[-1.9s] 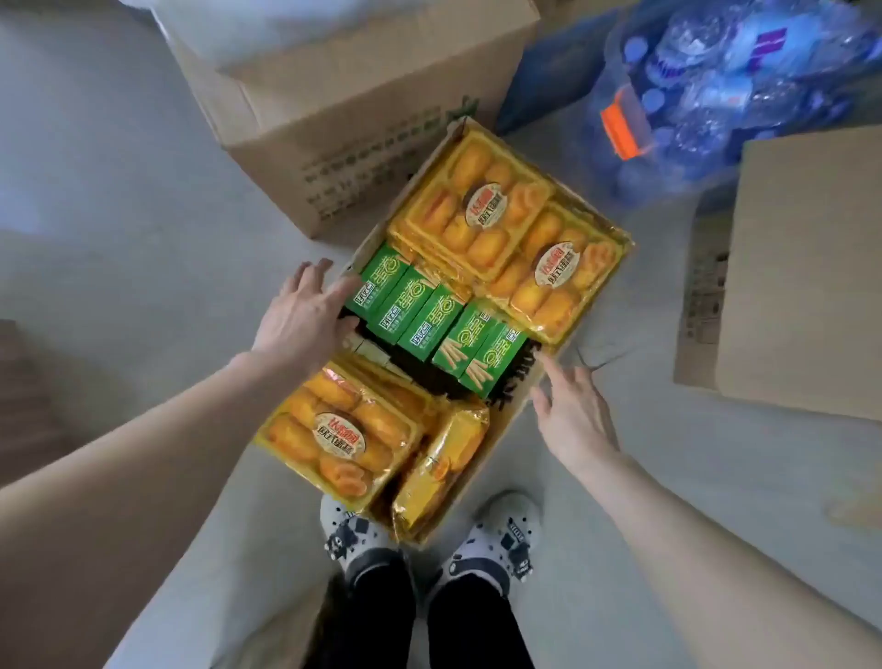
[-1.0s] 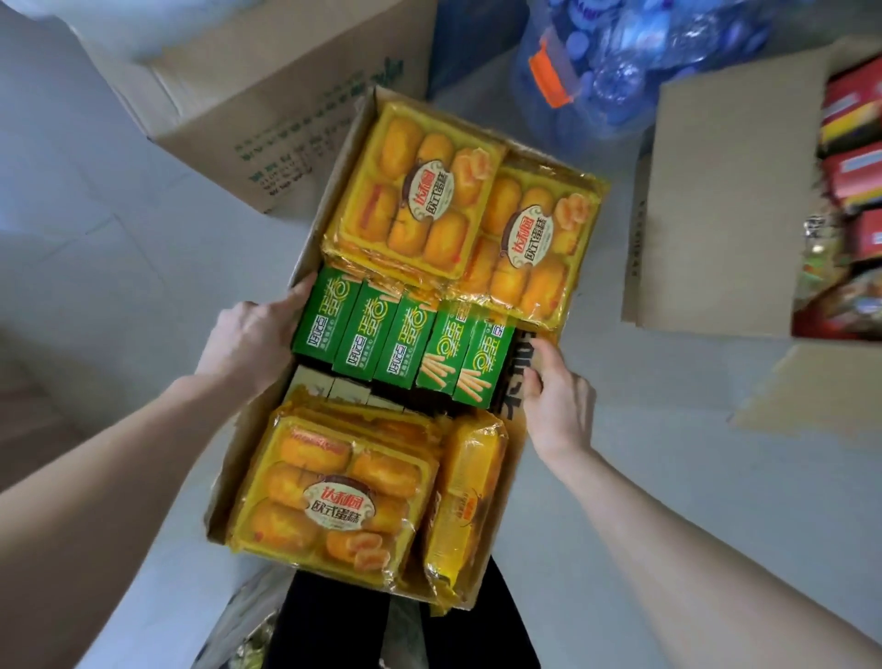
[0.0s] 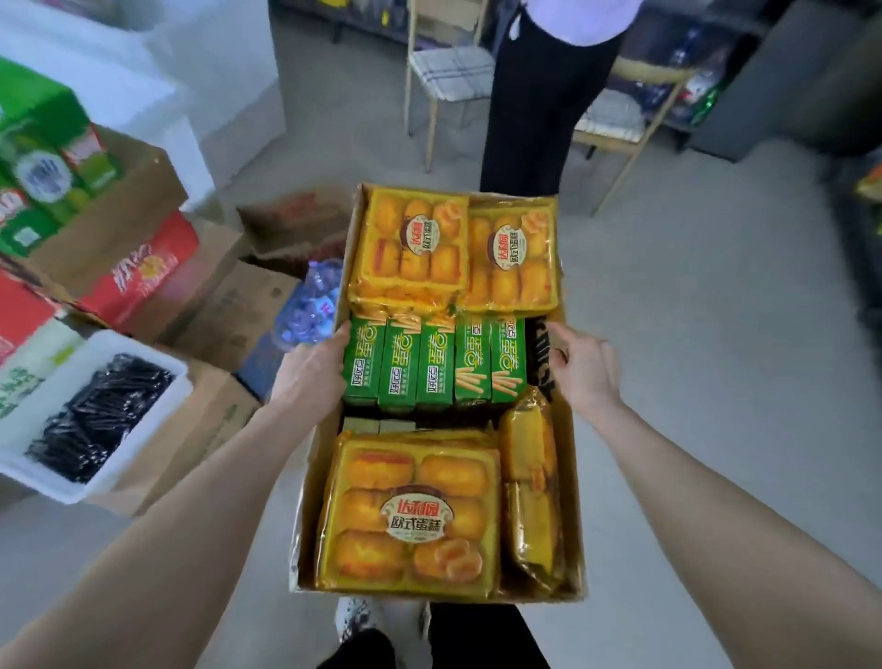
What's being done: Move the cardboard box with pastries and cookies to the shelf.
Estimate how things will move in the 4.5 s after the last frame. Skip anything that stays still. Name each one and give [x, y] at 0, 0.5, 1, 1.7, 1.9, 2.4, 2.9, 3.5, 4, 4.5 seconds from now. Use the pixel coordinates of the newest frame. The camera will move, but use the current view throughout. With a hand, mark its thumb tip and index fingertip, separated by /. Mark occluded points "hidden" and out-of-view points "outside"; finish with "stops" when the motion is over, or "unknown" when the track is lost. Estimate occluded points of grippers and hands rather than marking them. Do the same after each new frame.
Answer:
cardboard box of pastries and green cookie packs: [444, 397] [691, 367] [836, 313] outside outside outside outside outside [857, 143] [823, 168]
yellow pastry pack: [411, 517] [670, 428] [803, 336] outside outside outside outside outside [859, 153] [826, 183]
yellow pastry pack: [532, 490] [774, 462] outside outside outside outside outside outside outside [852, 184]
left hand: [334, 365]/[349, 317] [615, 293]/[637, 266] [781, 242]/[799, 227] outside outside outside outside outside [840, 124]/[836, 118] [806, 155]/[803, 150]
right hand: [557, 349]/[547, 319] [824, 364]/[804, 347] outside outside outside outside outside outside outside/[880, 145] [854, 171]/[848, 172]

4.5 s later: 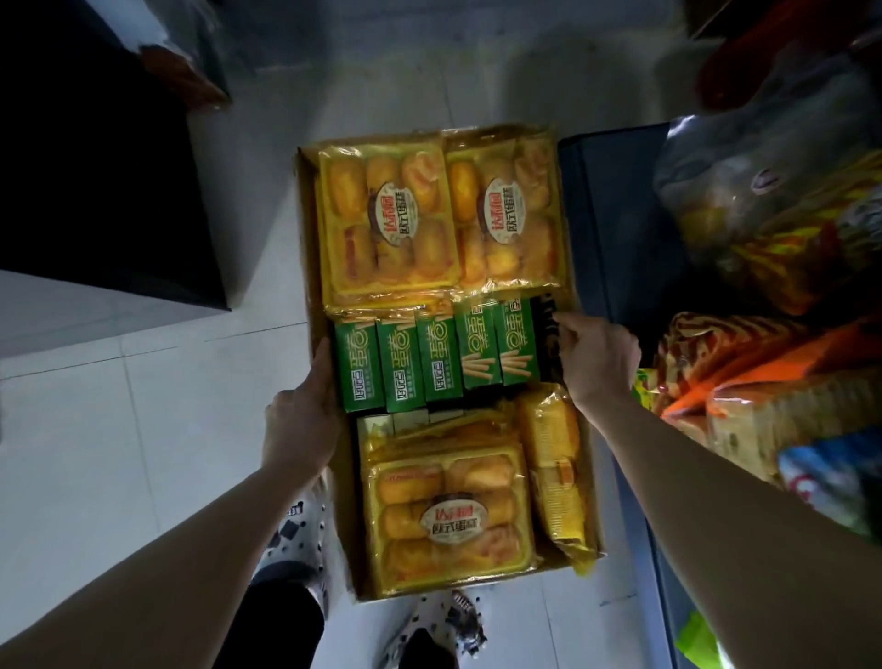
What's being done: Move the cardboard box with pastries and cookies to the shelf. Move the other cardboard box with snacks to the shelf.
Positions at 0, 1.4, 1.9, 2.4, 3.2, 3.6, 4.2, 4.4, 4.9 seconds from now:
cardboard box of pastries and green cookie packs: [446, 364] [429, 394] [429, 394] hidden hidden hidden hidden hidden hidden
yellow pastry pack: [449, 519] [427, 627] [427, 627] hidden hidden hidden hidden hidden hidden
yellow pastry pack: [558, 472] [570, 598] [570, 598] hidden hidden hidden hidden hidden hidden

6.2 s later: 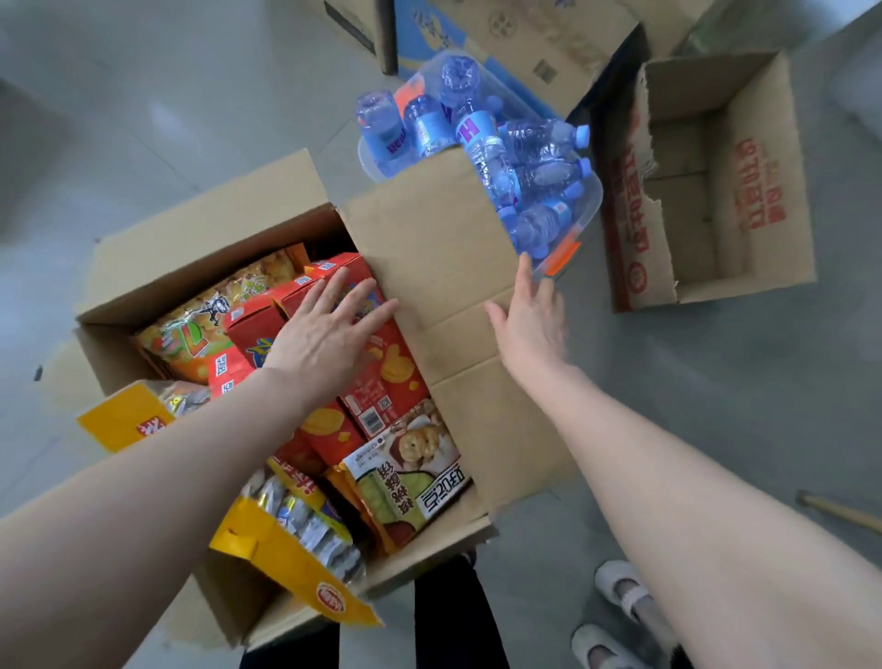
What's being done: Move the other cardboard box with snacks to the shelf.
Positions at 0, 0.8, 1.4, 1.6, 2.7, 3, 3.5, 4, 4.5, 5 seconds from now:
flapped cardboard box of red and yellow snacks: [303, 414] [279, 428] [296, 416] [287, 434] [195, 602] outside outside outside outside outside
left hand: [378, 345]/[395, 289] [75, 512]/[30, 477] [44, 533]/outside outside outside unknown
right hand: [490, 301]/[531, 251] [288, 419]/[285, 354] [304, 422]/[274, 349] [328, 421]/[279, 347] outside unknown

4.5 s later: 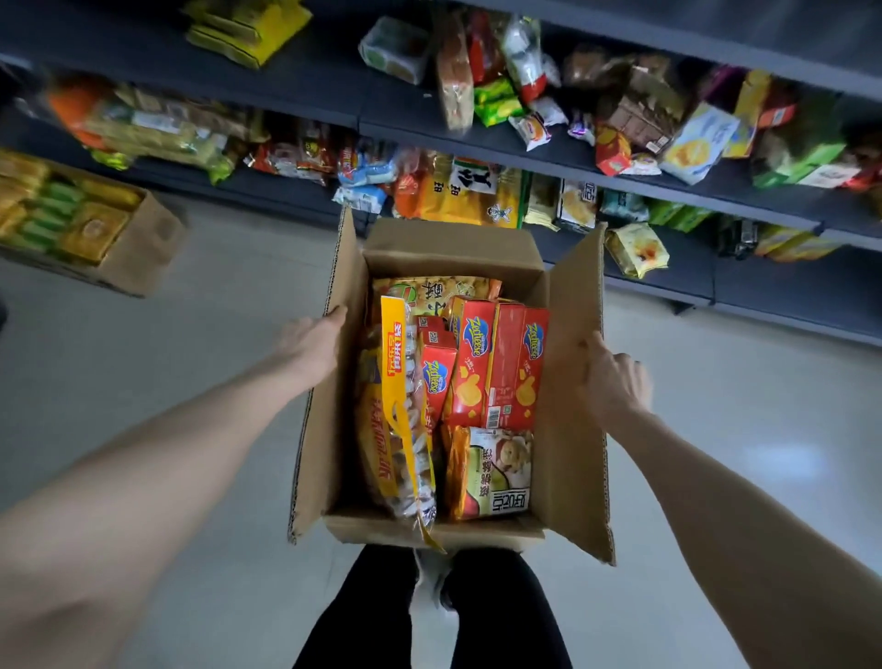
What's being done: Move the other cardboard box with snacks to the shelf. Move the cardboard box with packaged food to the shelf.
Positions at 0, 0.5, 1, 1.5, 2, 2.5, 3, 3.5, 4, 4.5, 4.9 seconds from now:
flapped cardboard box of red and yellow snacks: [449, 393] [515, 350] [552, 331] [555, 324] [547, 339] stops
left hand: [327, 344]/[339, 301] [451, 267]/[457, 237] [505, 262]/[508, 242] [496, 253]/[504, 236] [541, 240]/[551, 215] [825, 308]/[865, 268] unknown
right hand: [594, 372]/[590, 338] [641, 312]/[639, 286] [668, 303]/[657, 286] [673, 303]/[668, 287] [676, 279]/[677, 267] outside unknown

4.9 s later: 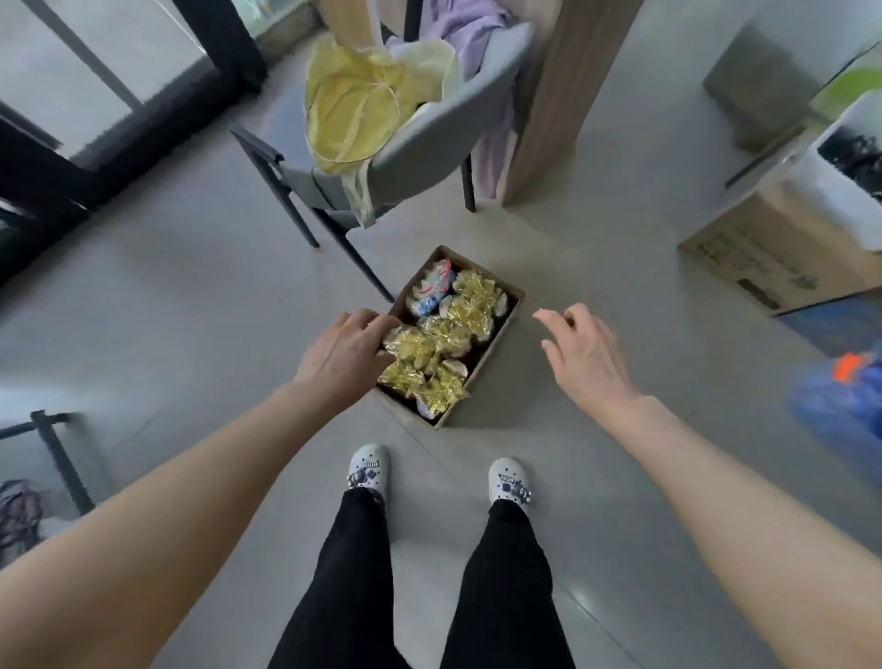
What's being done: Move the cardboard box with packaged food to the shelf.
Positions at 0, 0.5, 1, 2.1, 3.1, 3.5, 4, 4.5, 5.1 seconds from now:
cardboard box of gold-wrapped food bags: [444, 337] [444, 337] [442, 336] [529, 478] outside outside outside hidden outside
left hand: [396, 351]/[398, 316] [381, 336]/[387, 319] [390, 317]/[404, 301] [466, 389]/[516, 369] outside unknown
right hand: [550, 347]/[545, 322] [490, 353]/[492, 340] [483, 358]/[484, 345] [625, 615]/[659, 577] unknown

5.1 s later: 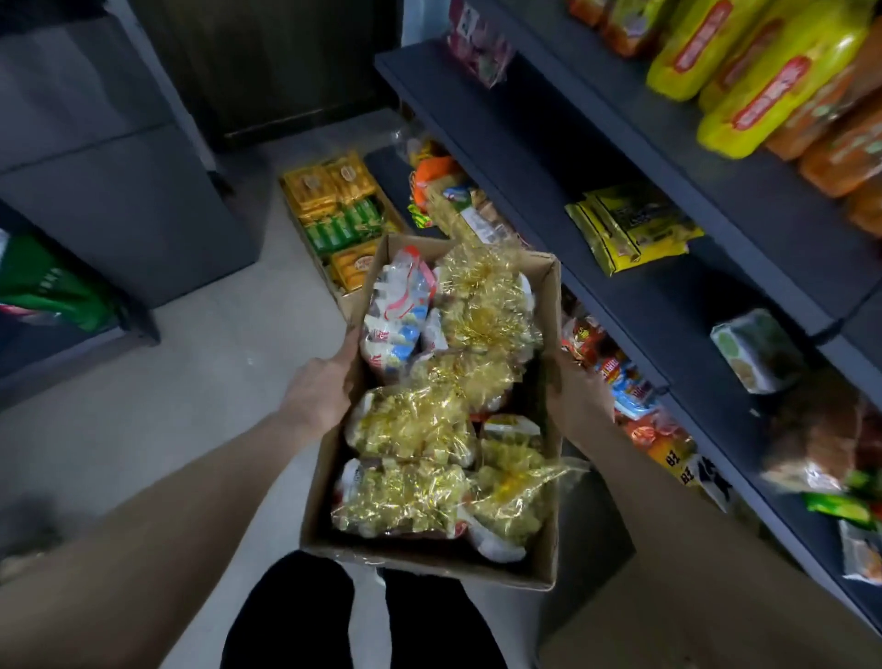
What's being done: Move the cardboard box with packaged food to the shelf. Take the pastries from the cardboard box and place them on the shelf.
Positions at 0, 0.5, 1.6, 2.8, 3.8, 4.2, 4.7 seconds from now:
cardboard box of gold-wrapped food bags: [444, 410] [452, 428] [466, 426] [494, 435] stops
yellow pastry pack: [356, 262] [356, 262] [356, 262] [356, 262] [356, 262] [362, 260] [294, 153]
yellow pastry pack: hidden [400, 252] [400, 252] [400, 252] [400, 252] [399, 251] [375, 178]
left hand: [345, 377]/[356, 317] [399, 362]/[413, 325] [414, 378]/[412, 348] [371, 266]/[375, 252] [360, 260]/[356, 249] [352, 250]/[351, 241] [289, 138]/[279, 145]
right hand: [556, 380]/[546, 351] [522, 387]/[520, 369] [515, 382]/[507, 368] [457, 286]/[458, 277] [396, 239]/[385, 239] [397, 236]/[391, 235] [382, 156]/[394, 167]

